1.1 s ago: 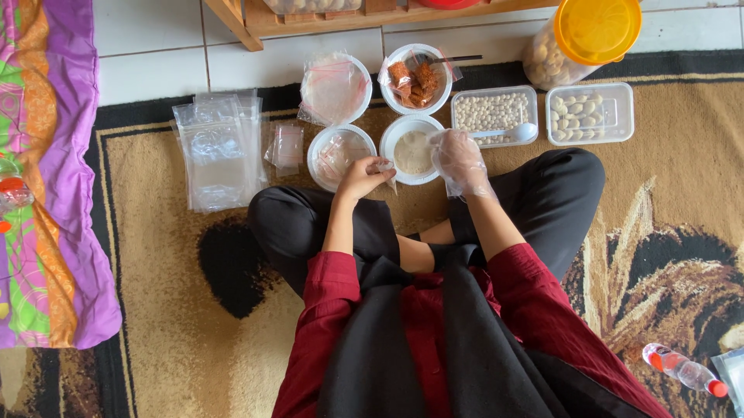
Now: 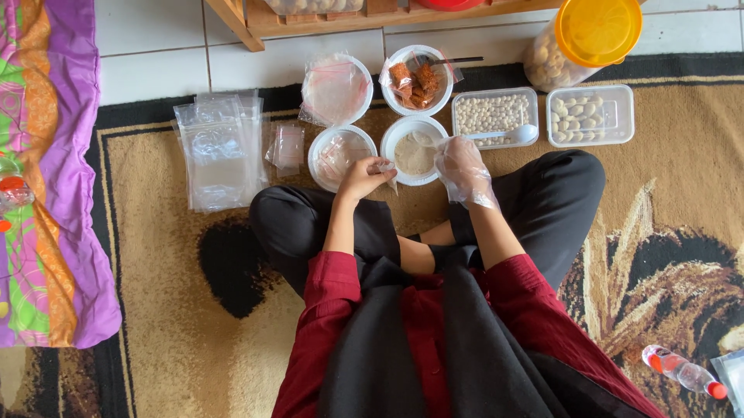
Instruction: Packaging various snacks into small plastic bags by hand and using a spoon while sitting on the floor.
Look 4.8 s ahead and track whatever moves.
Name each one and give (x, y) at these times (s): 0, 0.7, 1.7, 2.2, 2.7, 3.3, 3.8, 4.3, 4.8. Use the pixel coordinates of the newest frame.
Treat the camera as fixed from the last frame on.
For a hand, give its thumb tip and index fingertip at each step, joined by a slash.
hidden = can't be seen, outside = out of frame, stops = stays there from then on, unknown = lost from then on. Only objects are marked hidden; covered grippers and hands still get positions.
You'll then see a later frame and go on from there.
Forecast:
clear plastic spoon: (427, 142) (420, 149) (419, 151) (422, 156) (423, 142) (423, 162) (431, 164) (439, 161) (440, 156)
right hand: (439, 156)/(436, 162) (434, 152)/(431, 157) (430, 164)/(436, 159) (437, 153)/(442, 156) (437, 146)/(443, 155) (430, 169)/(438, 174) (436, 172)/(444, 173) (454, 167)/(457, 161) (453, 151)/(462, 144)

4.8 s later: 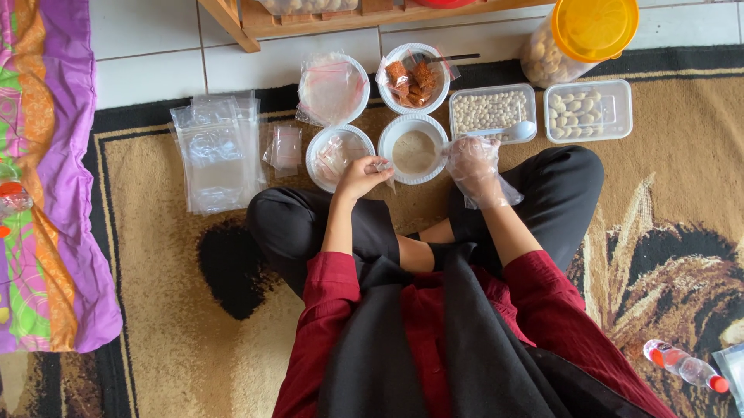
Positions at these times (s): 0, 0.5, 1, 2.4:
right hand: (451, 147)/(461, 140) (432, 146)/(447, 145) (451, 158)/(459, 160) (435, 177)/(445, 177)

